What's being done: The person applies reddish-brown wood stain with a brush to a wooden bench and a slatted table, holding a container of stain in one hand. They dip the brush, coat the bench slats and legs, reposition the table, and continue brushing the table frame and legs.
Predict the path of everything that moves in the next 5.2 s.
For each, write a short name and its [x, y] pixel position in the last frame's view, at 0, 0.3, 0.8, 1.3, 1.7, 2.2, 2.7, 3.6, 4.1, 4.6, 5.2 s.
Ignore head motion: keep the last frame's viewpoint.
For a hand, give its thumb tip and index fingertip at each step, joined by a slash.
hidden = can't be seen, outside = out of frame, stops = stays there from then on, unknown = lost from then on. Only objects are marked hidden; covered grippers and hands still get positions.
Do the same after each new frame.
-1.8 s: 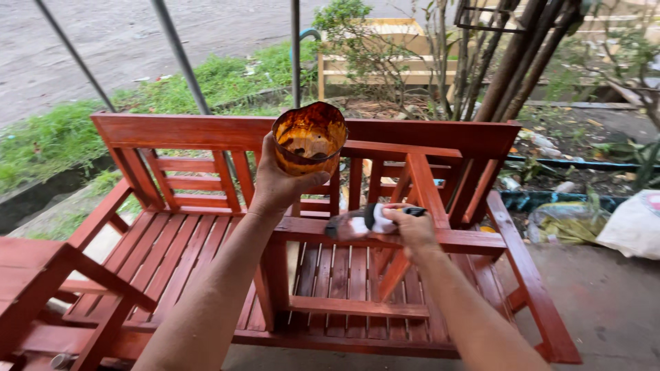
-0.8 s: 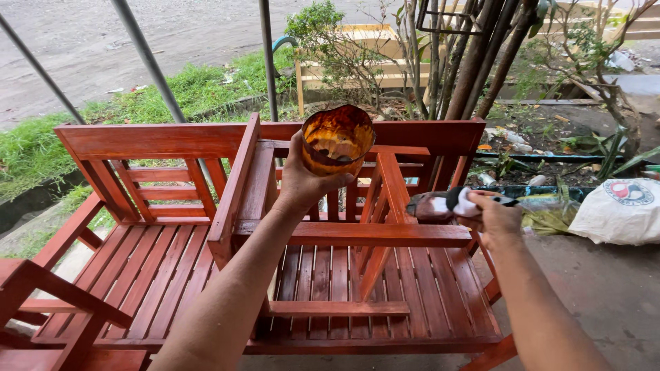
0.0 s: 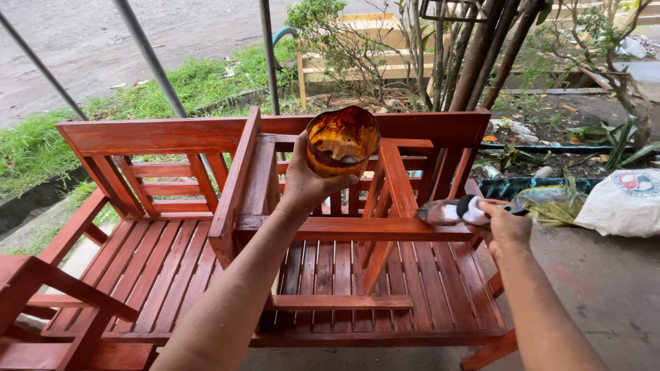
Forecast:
amber plastic stain container: [342, 142] [341, 141] [340, 145] [298, 147] [219, 174] [205, 183] [295, 174] [378, 189] [341, 218] [227, 217] outside
cloth-wrapped paintbrush: [467, 210] [458, 202] [459, 209] [471, 227] [324, 256] [269, 270] [420, 263] [517, 266] [432, 208] [205, 198] outside
left hand: [356, 177]/[324, 129] [356, 178]/[323, 129] [354, 180]/[323, 136] [311, 187]/[284, 139] [230, 212]/[207, 165] [219, 221]/[192, 172] [312, 211]/[281, 165] [391, 226]/[359, 177] [353, 255]/[318, 198] [241, 250]/[206, 191] [19, 284]/outside
right hand: [479, 199]/[482, 199] [470, 194]/[474, 194] [473, 198]/[476, 199] [479, 219]/[485, 217] [339, 253]/[342, 249] [281, 274]/[283, 269] [427, 268]/[430, 262] [522, 271]/[522, 262] [444, 211]/[460, 196] [207, 197]/[212, 164] outside

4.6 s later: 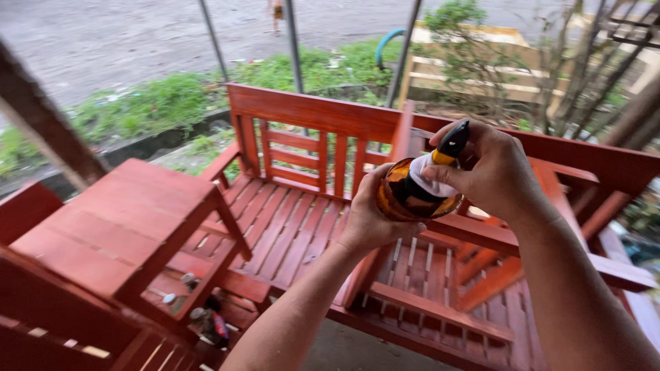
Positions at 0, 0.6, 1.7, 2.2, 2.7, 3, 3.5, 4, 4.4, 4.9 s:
amber plastic stain container: [412, 195] [205, 199] [90, 218] [92, 228] stops
cloth-wrapped paintbrush: [431, 173] [196, 170] [63, 191] [69, 197] stops
red wooden table with open lattice top: [474, 232] [474, 232] [474, 232] [474, 232] [474, 232] [474, 232] [474, 232] [474, 232] [474, 232] [468, 206]
left hand: [422, 227]/[396, 168] [226, 205]/[176, 189] [118, 208]/[41, 237] [125, 208]/[58, 255] [243, 168]/[195, 187] [329, 141]/[292, 148] [369, 121]/[375, 146] [366, 124]/[373, 139] [368, 128]/[375, 142] [372, 133]/[375, 144]
right hand: [425, 173]/[435, 146] [205, 174]/[203, 144] [93, 201]/[95, 191] [108, 219]/[110, 187] [227, 182]/[223, 158] [333, 150]/[336, 131] [405, 140]/[414, 138] [419, 153]/[423, 169] [421, 154]/[412, 172] [425, 151]/[414, 172]

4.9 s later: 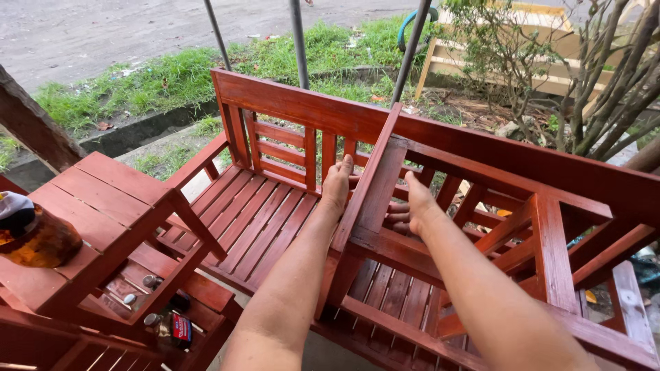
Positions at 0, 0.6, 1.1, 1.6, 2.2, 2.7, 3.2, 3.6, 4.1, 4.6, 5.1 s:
red wooden table with open lattice top: [449, 242] [467, 234] [509, 238] [570, 245] [598, 248] [582, 251] [575, 251] [566, 243] [514, 228] [448, 220] [469, 234]
left hand: [348, 148]/[354, 158] [377, 149]/[378, 153] [499, 140]/[493, 132] outside outside [511, 241]/[508, 231] [525, 246]/[517, 232] [507, 250]/[497, 234] [452, 212]/[451, 210] [393, 201]/[396, 193] [418, 208]/[419, 203]
right hand: [410, 170]/[400, 190] [416, 158]/[416, 185] [544, 144]/[513, 178] outside [587, 264]/[607, 275] [622, 273]/[633, 276] outside outside outside/[655, 206] [558, 203]/[541, 211] [569, 224]/[552, 220]

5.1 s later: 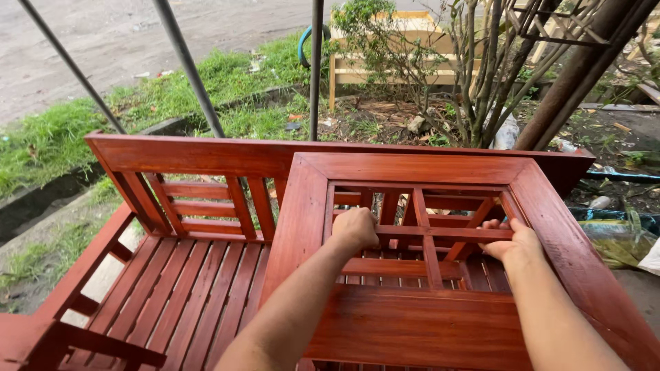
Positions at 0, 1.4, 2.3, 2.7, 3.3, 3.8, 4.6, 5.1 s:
amber plastic stain container: outside outside outside outside [192, 339] outside outside outside
left hand: [373, 241]/[372, 235] outside outside outside outside/[128, 356] outside outside outside
right hand: [516, 215]/[499, 215] outside outside outside [164, 355]/[175, 310] outside outside outside

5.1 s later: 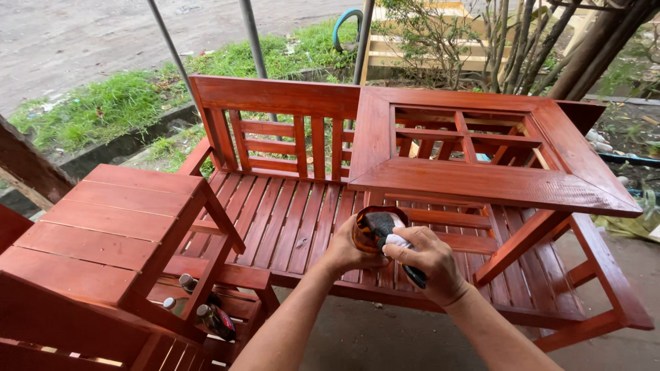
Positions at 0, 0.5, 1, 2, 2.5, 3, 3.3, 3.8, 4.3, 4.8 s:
amber plastic stain container: [377, 231] [371, 224] [376, 229] [328, 231] [353, 233] [433, 241] [467, 242] [501, 248] [485, 253] [450, 250]
cloth-wrapped paintbrush: [396, 244] [384, 234] [432, 222] [386, 224] [423, 225] [534, 239] [588, 248] [658, 272] outside [622, 263]
left hand: [385, 261]/[376, 219] [371, 253]/[373, 216] [372, 259]/[374, 215] [337, 253]/[320, 221] [363, 256]/[346, 221] [445, 269]/[425, 228] [480, 269]/[455, 228] [516, 278]/[488, 232] [500, 282]/[474, 238] [460, 280]/[441, 237]
right hand: [395, 254]/[387, 249] [391, 247]/[379, 241] [441, 224]/[445, 213] [396, 234]/[403, 225] [429, 234]/[438, 226] [539, 247]/[552, 240] [593, 256]/[609, 249] outside outside [619, 267]/[641, 274]

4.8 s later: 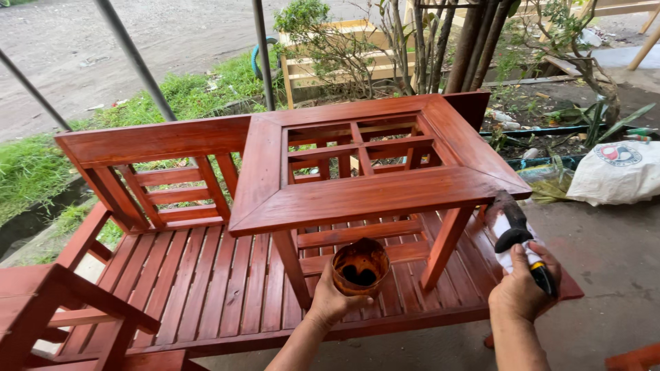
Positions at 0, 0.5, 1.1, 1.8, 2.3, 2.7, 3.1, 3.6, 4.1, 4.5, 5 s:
amber plastic stain container: [360, 269] [283, 278] [222, 286] [235, 276] [268, 260] [325, 245] [347, 244] [303, 252] [229, 268] [213, 278] [295, 266]
cloth-wrapped paintbrush: [516, 242] [381, 256] [249, 277] [302, 244] [324, 196] [474, 179] [546, 169] [451, 156] [281, 181] [217, 201] [383, 198]
left hand: [372, 301]/[349, 256] [294, 309]/[275, 267] [237, 314]/[215, 275] [250, 304]/[226, 265] [283, 292]/[260, 250] [341, 275]/[312, 233] [367, 275]/[335, 231] [316, 285]/[292, 239] [239, 302]/[221, 253] [223, 312]/[206, 266] [306, 302]/[287, 250]
right hand: [516, 246]/[535, 248] [376, 259]/[386, 260] [245, 288]/[248, 284] [307, 248]/[314, 245] [328, 187]/[333, 181] [481, 174]/[488, 165] [552, 163]/[559, 154] [445, 154]/[446, 146] [280, 176]/[278, 175] [216, 195]/[221, 190] [388, 193]/[390, 187]

